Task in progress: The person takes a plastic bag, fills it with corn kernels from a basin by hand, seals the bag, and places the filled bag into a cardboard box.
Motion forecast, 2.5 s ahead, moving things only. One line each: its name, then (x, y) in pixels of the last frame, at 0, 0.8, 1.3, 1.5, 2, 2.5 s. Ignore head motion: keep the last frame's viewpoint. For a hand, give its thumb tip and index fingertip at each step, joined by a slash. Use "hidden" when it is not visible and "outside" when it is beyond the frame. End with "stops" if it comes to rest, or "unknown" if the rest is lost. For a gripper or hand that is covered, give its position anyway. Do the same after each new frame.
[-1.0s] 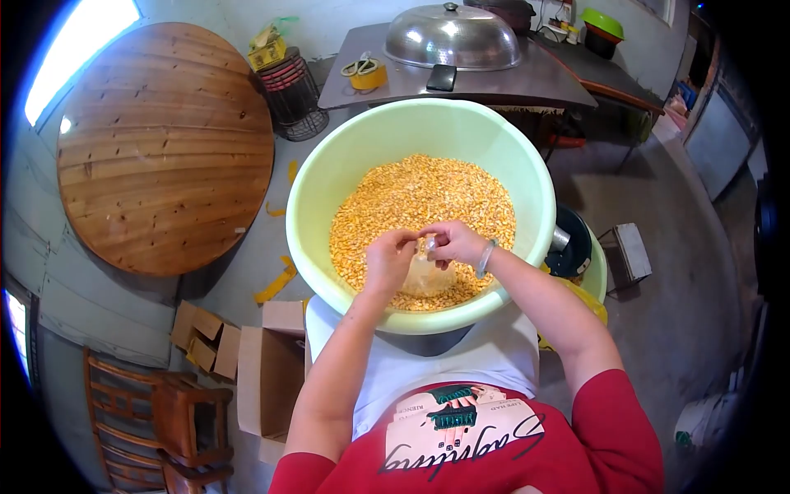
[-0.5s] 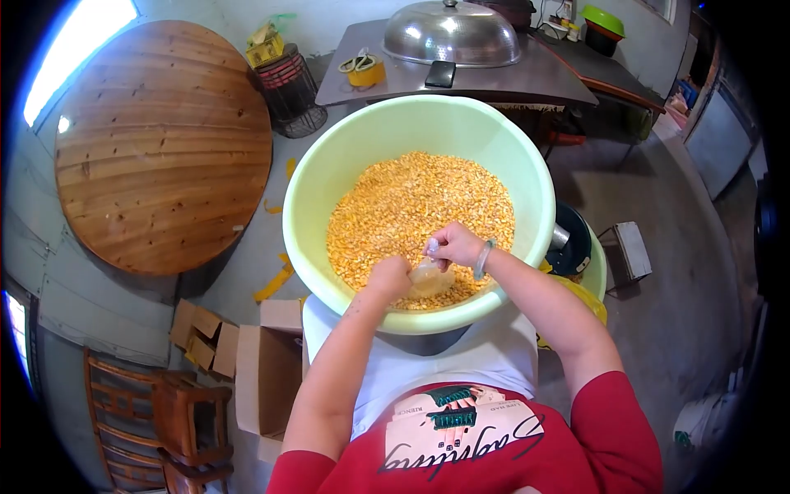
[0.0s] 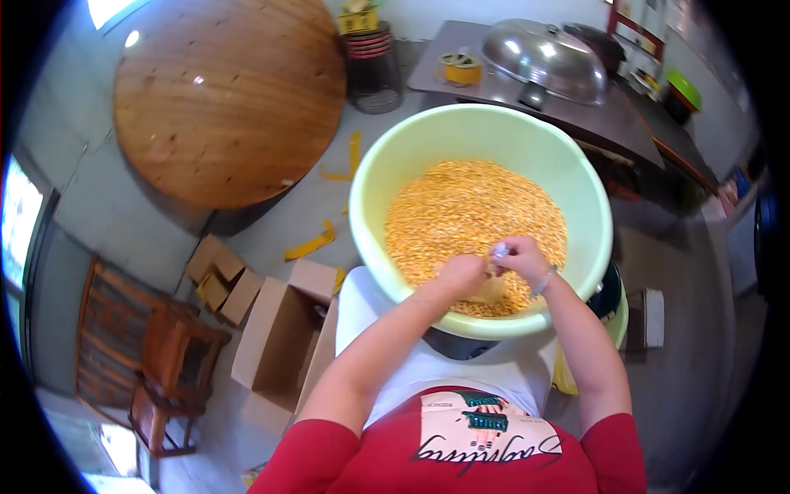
clear plastic bag of corn kernels: (488, 288) (346, 230) (273, 323) (292, 340) (310, 337) (323, 333)
left hand: (489, 277)/(485, 272) (322, 213)/(329, 214) (261, 311)/(264, 315) (284, 331)/(285, 333) (313, 339)/(312, 337) (325, 338)/(325, 335)

